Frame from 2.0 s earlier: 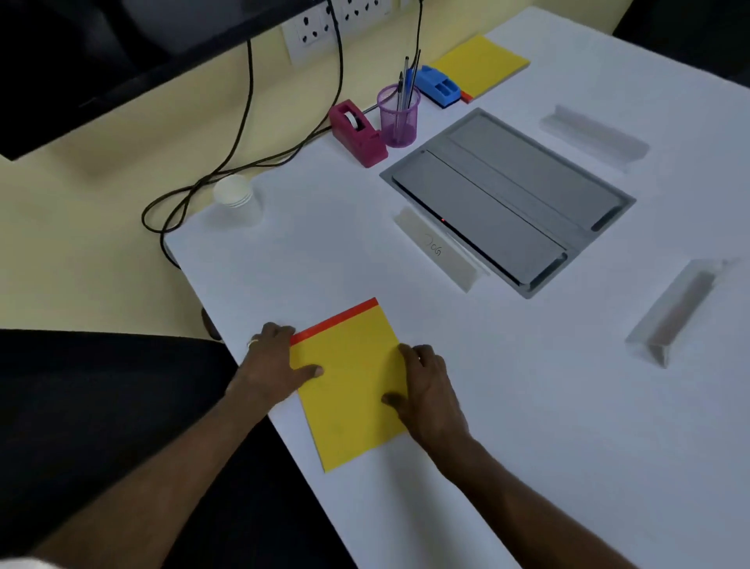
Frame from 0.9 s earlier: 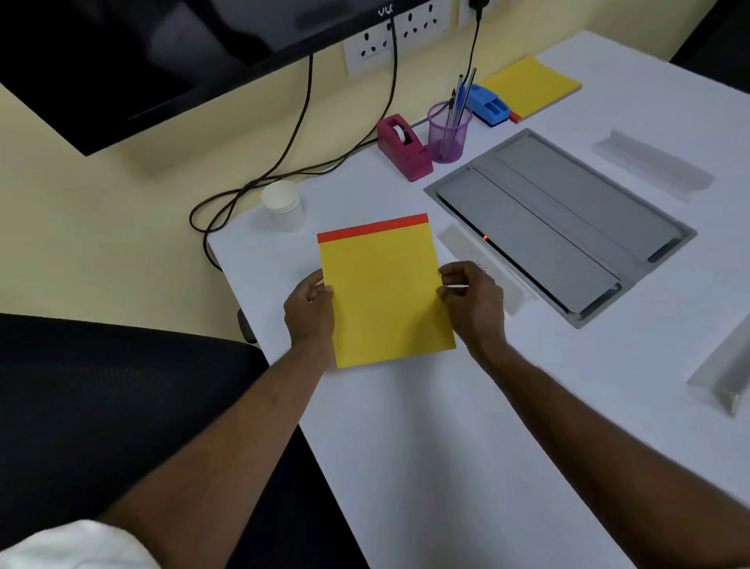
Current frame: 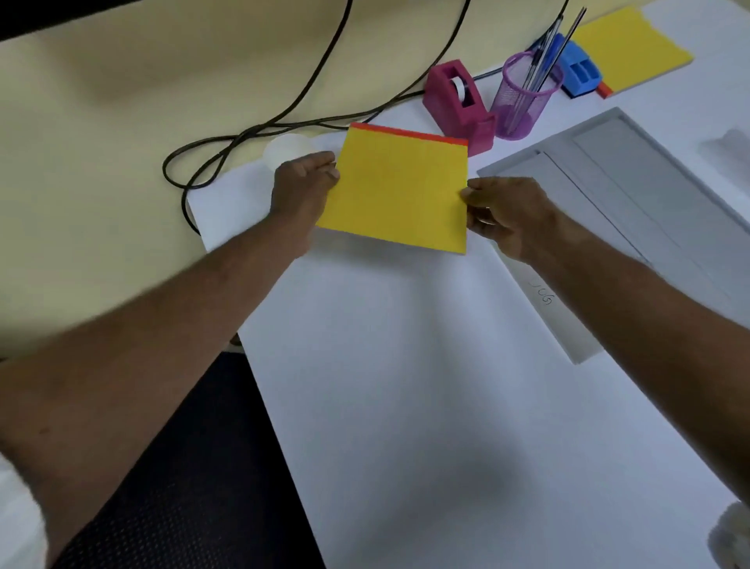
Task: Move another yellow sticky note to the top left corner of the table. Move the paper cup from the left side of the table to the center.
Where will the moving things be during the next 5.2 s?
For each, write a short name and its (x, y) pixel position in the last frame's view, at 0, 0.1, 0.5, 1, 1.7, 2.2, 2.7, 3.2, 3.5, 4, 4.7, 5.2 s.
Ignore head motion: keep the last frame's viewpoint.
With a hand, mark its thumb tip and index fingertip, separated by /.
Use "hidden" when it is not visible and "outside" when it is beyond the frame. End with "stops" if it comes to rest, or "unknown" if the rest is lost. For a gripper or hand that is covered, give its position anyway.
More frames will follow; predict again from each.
yellow notepad with red binding: (398, 188) (399, 184) (408, 176) (397, 167) (388, 155) stops
white paper cup: (287, 151) (287, 151) (287, 151) (287, 151) (287, 151) (287, 151) (286, 155) (278, 154) (275, 142) (326, 153) (458, 380) (448, 384)
left hand: (336, 179)/(334, 164) (342, 169)/(344, 154) (366, 196)/(371, 178) (386, 234)/(374, 205) (371, 215)/(356, 181) (261, 157)/(273, 135) (261, 171)/(278, 169) (263, 190)/(262, 149) (264, 188)/(270, 104) (308, 202)/(332, 118) (431, 411)/(466, 341) (429, 406)/(458, 335)
right hand: (462, 197)/(460, 190) (458, 203)/(453, 196) (448, 208)/(453, 197) (423, 203)/(423, 196) (391, 213)/(399, 179) (319, 186)/(316, 139) (301, 175)/(294, 165) (291, 179)/(291, 173) (281, 170)/(287, 149) (309, 185)/(369, 135) (447, 424)/(500, 378) (441, 424)/(492, 379)

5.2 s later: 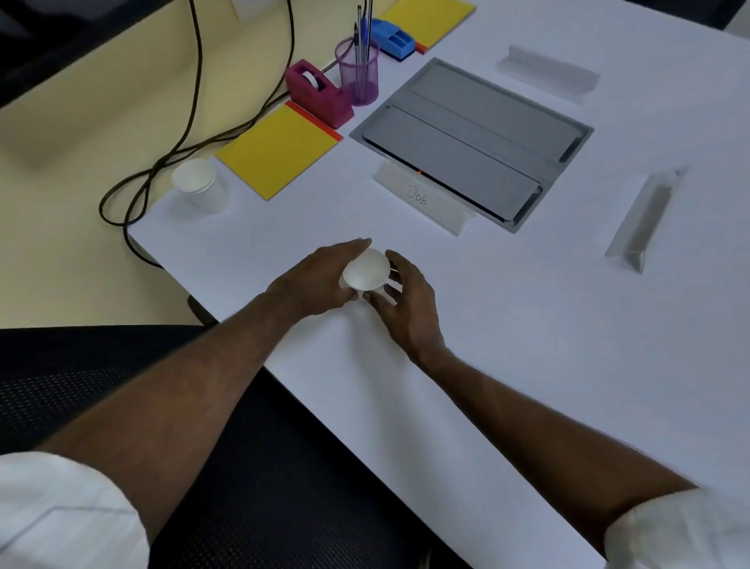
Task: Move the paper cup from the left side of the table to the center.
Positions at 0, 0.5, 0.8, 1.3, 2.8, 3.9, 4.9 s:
white paper cup: (366, 273) (352, 258) stops
white paper cup: (198, 183) (198, 183) (198, 183) (198, 183) (193, 179) (174, 149) (353, 180)
left hand: (359, 294)/(362, 240) (344, 280)/(342, 225) (331, 281)/(313, 211) (200, 239)/(181, 159) (175, 184)/(174, 177) (150, 168)/(155, 140) (318, 228)/(360, 133)
right hand: (366, 295)/(391, 256) (357, 282)/(373, 247) (353, 285)/(380, 243) (269, 222)/(297, 173) (207, 185)/(219, 179) (185, 170)/(202, 149) (347, 233)/(409, 165)

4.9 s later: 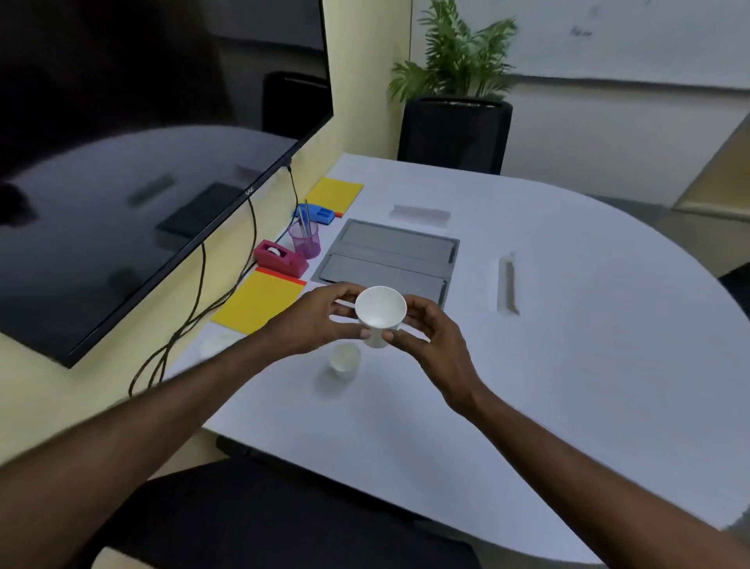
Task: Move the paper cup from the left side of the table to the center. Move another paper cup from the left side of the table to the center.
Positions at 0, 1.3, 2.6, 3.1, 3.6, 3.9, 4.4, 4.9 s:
white paper cup: (380, 313) (642, 306) (589, 289) stops
left hand: (375, 338)/(375, 293) (657, 317)/(632, 289) (604, 299)/(573, 292) (592, 362)/(548, 341) (457, 486)/(382, 437) (322, 472)/(252, 427) (204, 412)/(161, 372) (179, 380)/(167, 346)
right hand: (392, 335)/(405, 302) (672, 315)/(667, 290) (618, 319)/(621, 303) (603, 363)/(589, 336) (494, 456)/(465, 389) (377, 421)/(361, 357) (253, 395)/(253, 343) (196, 374)/(212, 334)

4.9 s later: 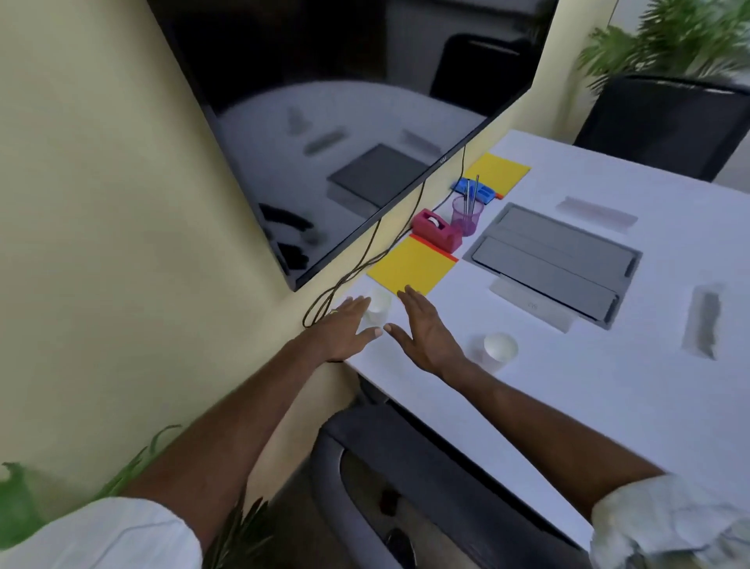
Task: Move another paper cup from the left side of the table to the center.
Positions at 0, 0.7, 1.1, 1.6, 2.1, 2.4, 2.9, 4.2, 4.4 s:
white paper cup: (377, 307) (377, 307) (380, 308) (443, 303) (728, 439) outside hidden hidden hidden
left hand: (380, 327)/(366, 294) (375, 313)/(356, 291) (382, 318)/(378, 299) (445, 319)/(433, 292) outside outside unknown
right hand: (390, 326)/(403, 293) (372, 327)/(390, 296) (381, 322)/(398, 297) (440, 319)/(466, 289) outside outside unknown

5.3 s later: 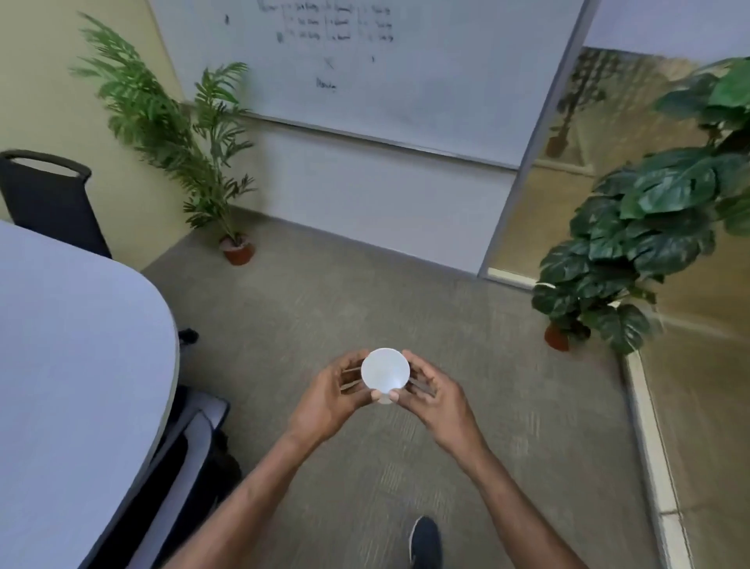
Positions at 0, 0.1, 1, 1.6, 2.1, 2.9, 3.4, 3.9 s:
white paper cup: (386, 373) (381, 332) (238, 192) (140, 167) (44, 192) outside outside outside
left hand: (380, 391)/(371, 353) (381, 351)/(367, 320) (240, 193)/(219, 189) (147, 167)/(119, 168) (54, 194)/(21, 198) outside outside outside
right hand: (390, 392)/(400, 354) (387, 352)/(393, 318) (246, 203)/(239, 190) (152, 170)/(130, 169) (63, 196)/(37, 193) outside outside outside

